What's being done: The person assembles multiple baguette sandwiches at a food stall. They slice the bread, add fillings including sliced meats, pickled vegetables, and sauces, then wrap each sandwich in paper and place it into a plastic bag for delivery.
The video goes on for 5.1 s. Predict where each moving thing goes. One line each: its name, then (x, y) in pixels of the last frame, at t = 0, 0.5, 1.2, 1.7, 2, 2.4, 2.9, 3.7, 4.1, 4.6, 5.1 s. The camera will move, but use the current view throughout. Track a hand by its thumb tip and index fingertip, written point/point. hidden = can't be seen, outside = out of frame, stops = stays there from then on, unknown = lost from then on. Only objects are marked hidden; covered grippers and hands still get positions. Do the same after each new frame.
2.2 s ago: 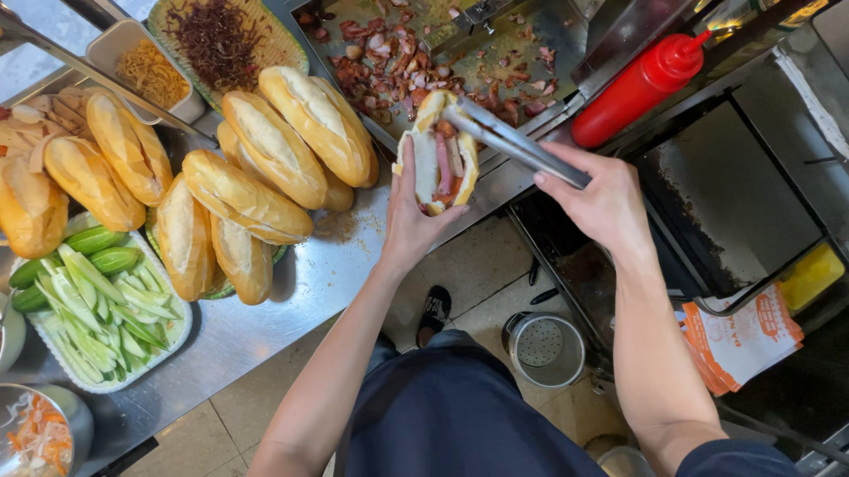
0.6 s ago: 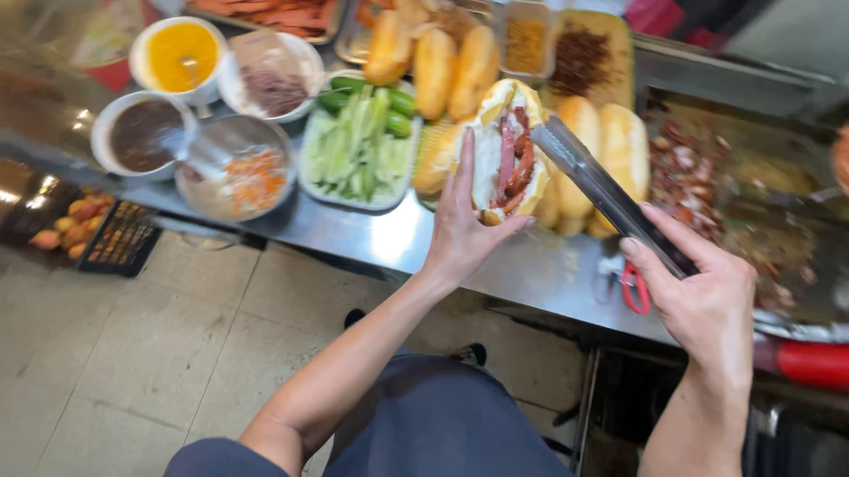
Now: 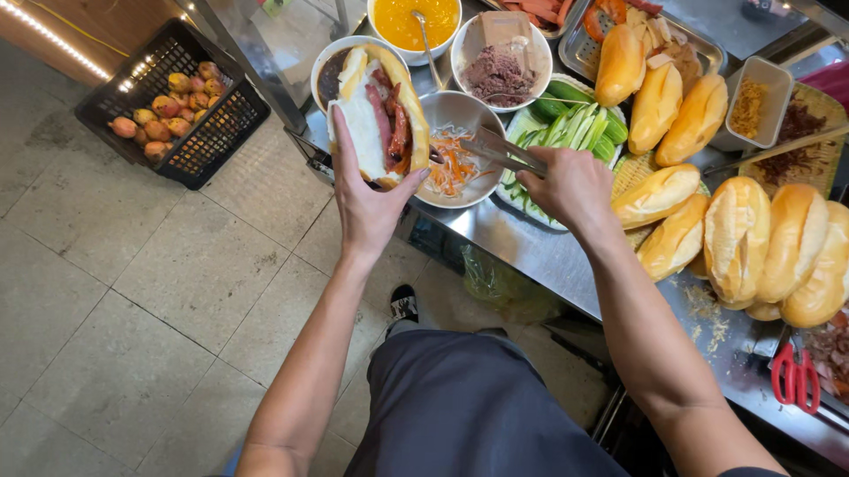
baguette sandwich with meat and pickles: (379, 115) (374, 115) (407, 105) (394, 120) (391, 124) (407, 134) (394, 122) (372, 130) (374, 131) (406, 80) (427, 82)
metal tongs: (511, 155) (502, 135) (486, 126) (532, 133) (511, 152) (486, 131) (505, 129) (451, 145) stops
sauce ladle with brown handle: (435, 156) (435, 156) (435, 156) (435, 156) (435, 156) (435, 156) (435, 156) (449, 68) (469, 36) (530, 41) (535, 35)
clump of pickled carrot and daikon: (455, 143) (443, 112) (408, 92) (394, 112) (391, 118) (409, 126) (397, 119) (372, 126) (377, 128) (407, 76) (428, 78)
left hand: (422, 173)/(329, 106) (413, 166)/(330, 103) (460, 160)/(364, 99) (426, 153)/(348, 103) (410, 161)/(347, 107) (420, 175)/(363, 113) (402, 175)/(351, 110) (383, 176)/(326, 114) (376, 183)/(331, 117) (405, 121)/(362, 63) (425, 131)/(375, 57)
right hand: (518, 176)/(523, 153) (536, 172)/(540, 147) (517, 175)/(521, 136) (552, 179)/(563, 148) (528, 182)/(529, 161) (516, 176)/(517, 141) (540, 197)/(556, 157) (480, 76)/(483, 62) (541, 39)/(538, 31) (650, 56)/(637, 54) (668, 76)/(655, 70)

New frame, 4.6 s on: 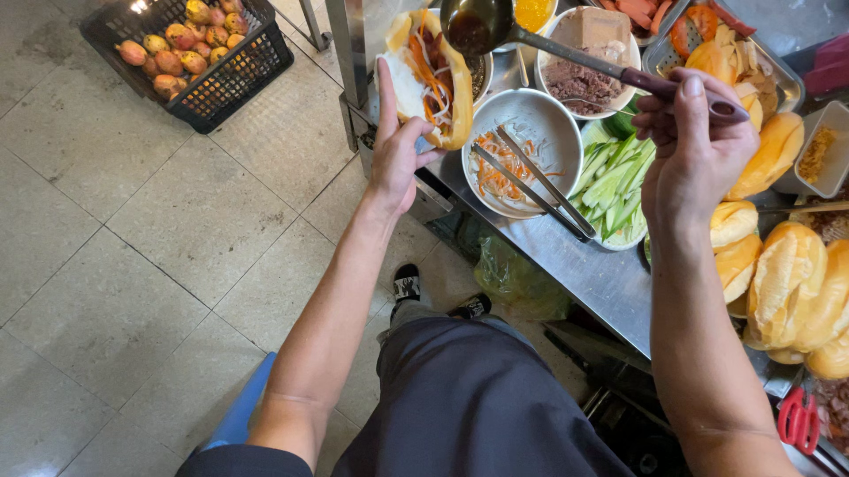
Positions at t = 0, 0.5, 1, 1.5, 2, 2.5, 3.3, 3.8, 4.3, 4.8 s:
baguette sandwich with meat and pickles: (428, 80) (459, 88) (412, 92) (444, 121) (752, 278) outside outside outside outside hidden
sauce ladle with brown handle: (590, 62) (607, 62) (526, 66) (511, 160) (571, 83) stops
clump of pickled carrot and daikon: (430, 76) (460, 84) (412, 88) (444, 118) (760, 279) hidden hidden hidden hidden hidden
left hand: (426, 124)/(381, 57) (453, 141)/(403, 55) (418, 154)/(362, 74) (444, 193)/(393, 106) (720, 294)/(679, 209) outside outside unknown
right hand: (695, 82)/(679, 77) (717, 108)/(701, 98) (622, 113)/(610, 98) (490, 155)/(486, 134) (762, 344)/(750, 305) outside outside outside outside outside

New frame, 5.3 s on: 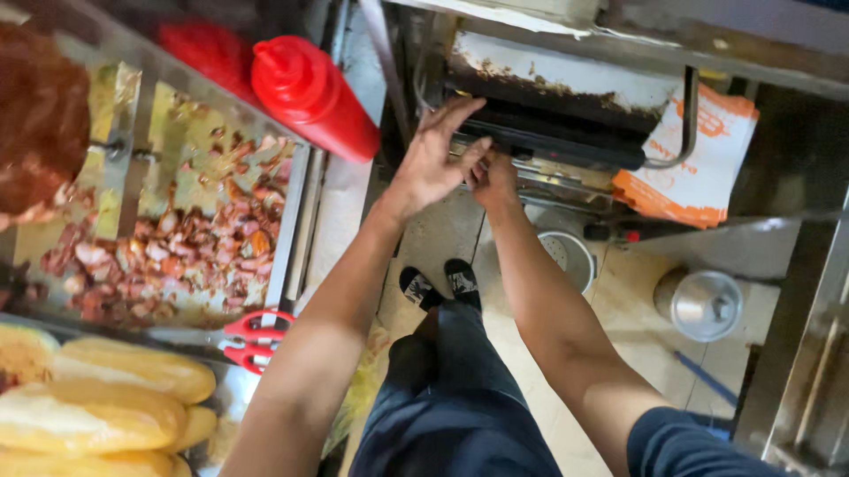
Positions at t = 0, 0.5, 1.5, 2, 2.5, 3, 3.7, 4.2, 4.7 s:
sandwich press lid with black handle: (557, 95) (485, 102) (485, 102) (485, 102) (485, 102) (485, 102) hidden hidden hidden
left hand: (480, 148)/(473, 113) outside outside outside outside outside outside outside outside
right hand: (490, 141)/(481, 148) (305, 308)/(309, 313) outside outside outside outside outside outside outside

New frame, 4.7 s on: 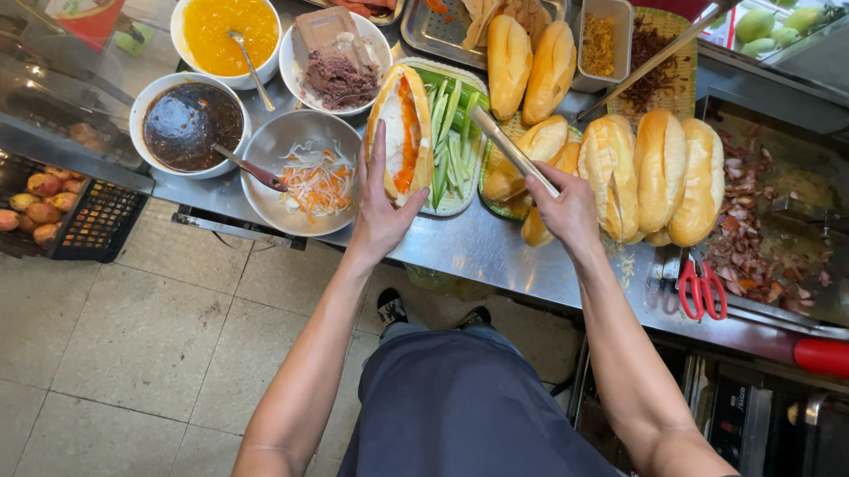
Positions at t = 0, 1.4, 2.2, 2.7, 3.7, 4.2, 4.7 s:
baguette with orange sauce: (401, 134) (399, 107) (391, 77) (378, 62) (388, 19) (390, 33) (378, 7)
metal tongs: (516, 154) (512, 138) (493, 4) (457, 23) (498, 3) outside (452, 61)
cucumber strips: (458, 113) (403, 91) (399, 76) (385, 86) (399, 44) (399, 58) hidden
pale pork roll slice: hidden hidden outside (378, 35) outside (383, 8) outside
left hand: (424, 196)/(376, 125) (432, 165)/(376, 95) (433, 129)/(357, 59) (403, 127)/(339, 31) (425, 77)/outside (422, 90)/(356, 3) (420, 69)/outside
right hand: (525, 179)/(531, 166) (530, 178)/(525, 154) (498, 24)/(504, 13) (497, 58)/(500, 38) (519, 57)/(531, 41) (526, 18)/(537, 4) (487, 105)/(491, 86)

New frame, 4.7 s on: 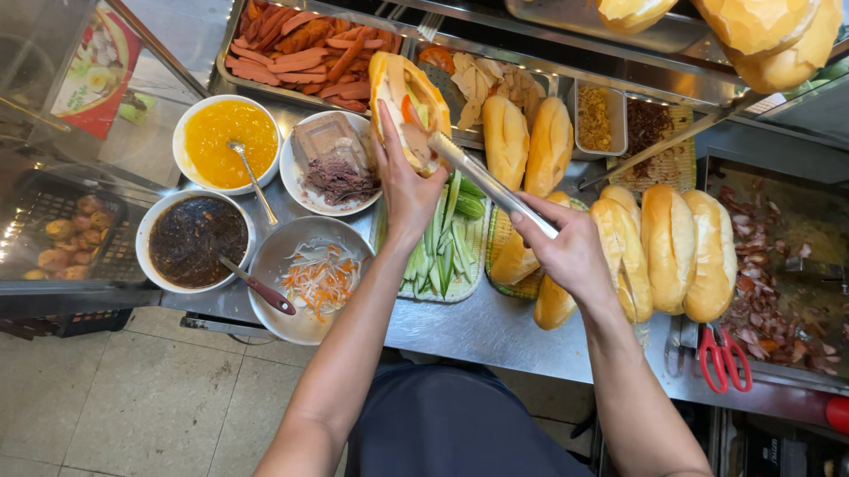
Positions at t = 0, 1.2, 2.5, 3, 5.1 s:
baguette with orange sauce: (410, 113) (524, 144) outside outside (264, 82)
metal tongs: (491, 186) (626, 201) outside outside hidden
pale pork roll slice: (397, 87) (522, 113) outside hidden hidden
left hand: (450, 165)/(373, 102) (548, 219)/(497, 137) outside outside (327, 148)/(204, 58)
right hand: (519, 208)/(522, 185) (654, 248)/(665, 218) outside outside unknown

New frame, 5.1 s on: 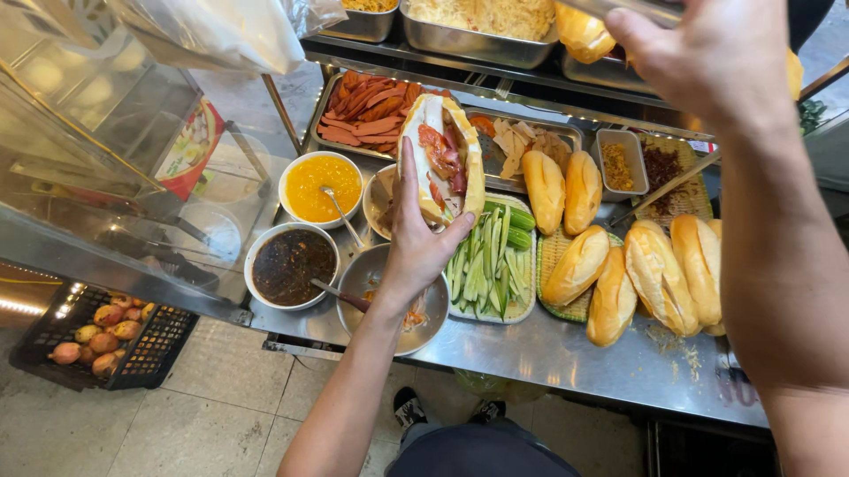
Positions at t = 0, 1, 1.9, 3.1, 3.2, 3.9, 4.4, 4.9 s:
baguette with orange sauce: (440, 159) (471, 149) (451, 158) (287, 205) (284, 207) (295, 213) (370, 226) (367, 215)
metal tongs: hidden (561, 154) (637, 28) (422, 262) (415, 251) (456, 227) (415, 238) (450, 257)
clump of pickled daikon and carrot: hidden hidden hidden (376, 259) (370, 253) (368, 212) (355, 222) (359, 214)
left hand: (474, 213)/(403, 136) (492, 214)/(432, 129) (484, 215)/(409, 134) (344, 244)/(240, 209) (340, 246)/(237, 212) (354, 252)/(251, 220) (426, 264)/(330, 233) (426, 250)/(320, 216)

